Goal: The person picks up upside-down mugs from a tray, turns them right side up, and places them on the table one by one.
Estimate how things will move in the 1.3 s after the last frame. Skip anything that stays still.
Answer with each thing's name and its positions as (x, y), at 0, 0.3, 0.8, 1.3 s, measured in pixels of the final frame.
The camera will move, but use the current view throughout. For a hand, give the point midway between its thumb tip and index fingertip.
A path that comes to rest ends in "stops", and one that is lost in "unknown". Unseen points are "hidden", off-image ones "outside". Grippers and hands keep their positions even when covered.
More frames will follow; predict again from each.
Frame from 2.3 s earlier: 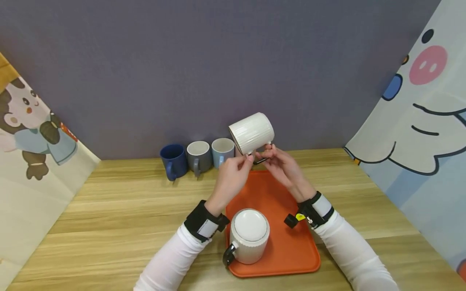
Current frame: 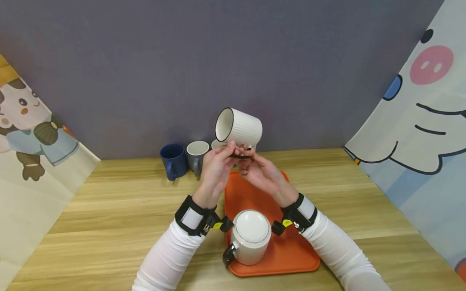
white ribbed mug with black handle: hidden (240, 129) (249, 127) (260, 123)

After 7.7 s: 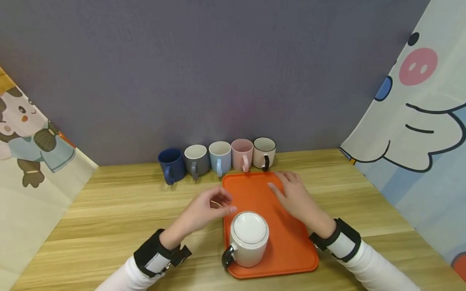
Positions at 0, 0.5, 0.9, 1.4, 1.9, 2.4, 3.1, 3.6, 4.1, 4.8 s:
white ribbed mug with black handle and lettering: (248, 238) (248, 238) (248, 238) (249, 238) (247, 231) (242, 218) (235, 198) (233, 178) (235, 163) (242, 149)
left hand: (236, 206) (236, 240) (233, 256) (233, 258) (232, 248) (230, 230) (225, 209) (226, 191) (230, 178) (242, 164)
right hand: (273, 179) (264, 179) (258, 179) (257, 179) (259, 178) (263, 176) (268, 174) (267, 175) (256, 182) (249, 172)

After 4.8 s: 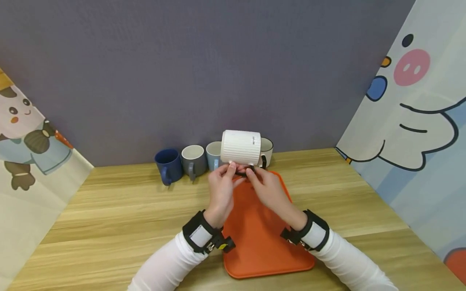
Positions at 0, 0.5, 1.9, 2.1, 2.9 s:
white ribbed mug with black handle and lettering: (240, 149) (243, 148) (244, 150) (244, 149) (262, 133)
left hand: (240, 164) (243, 164) (249, 169) (249, 169) (236, 170)
right hand: (248, 172) (252, 167) (261, 167) (262, 166) (277, 150)

